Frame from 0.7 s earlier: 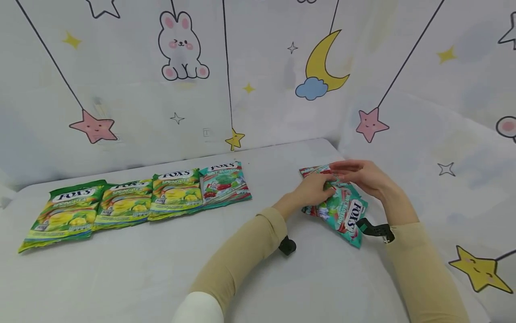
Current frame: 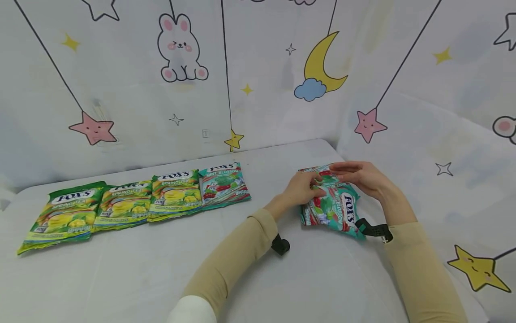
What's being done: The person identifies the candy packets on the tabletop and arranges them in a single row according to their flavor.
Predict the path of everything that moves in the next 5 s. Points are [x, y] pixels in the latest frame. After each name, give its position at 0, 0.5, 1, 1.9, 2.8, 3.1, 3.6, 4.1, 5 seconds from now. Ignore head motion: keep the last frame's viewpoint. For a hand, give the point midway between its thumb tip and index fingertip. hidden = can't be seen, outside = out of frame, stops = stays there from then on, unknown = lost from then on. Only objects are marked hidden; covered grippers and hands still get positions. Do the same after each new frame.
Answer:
teal Fox's mint candy packet: [331, 206] [324, 202] [310, 190] [305, 180] [304, 177] [302, 176] [299, 177] [293, 175] [278, 171]
left hand: [327, 187] [315, 185] [295, 177] [290, 172] [293, 170] [290, 170] [287, 171] [281, 169] [267, 169]
right hand: [338, 171] [338, 170] [339, 167] [330, 168] [322, 163] [319, 163] [315, 165] [309, 162] [295, 157]

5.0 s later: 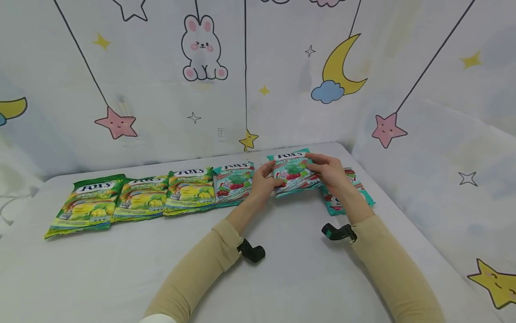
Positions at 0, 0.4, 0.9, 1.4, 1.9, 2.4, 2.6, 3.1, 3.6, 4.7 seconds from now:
teal Fox's mint candy packet: [293, 172] [286, 171] [282, 173] [279, 173] stops
left hand: [281, 170] [276, 171] [271, 173] [266, 175] [266, 177] unknown
right hand: [309, 159] [303, 159] [299, 162] [296, 164] [295, 164] [294, 167] [294, 167] [294, 167] [294, 168] [327, 163]

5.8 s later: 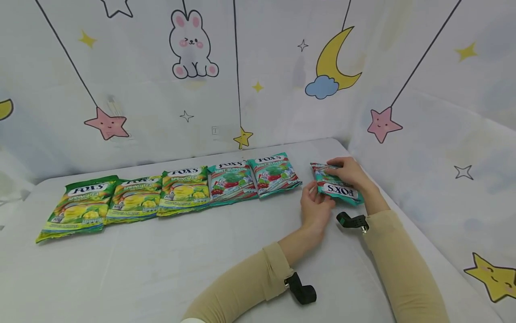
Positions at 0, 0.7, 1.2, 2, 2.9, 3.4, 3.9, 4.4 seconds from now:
teal Fox's mint candy packet: [335, 182] [328, 182] [325, 185] [323, 182] [323, 179] [321, 173] [318, 168] [315, 167]
left hand: [328, 192] [322, 181] [315, 178] [312, 179] [314, 172] [316, 167] [309, 163] [307, 162]
right hand: [329, 166] [331, 168] [320, 164] [328, 170] [330, 166] [332, 158] stops

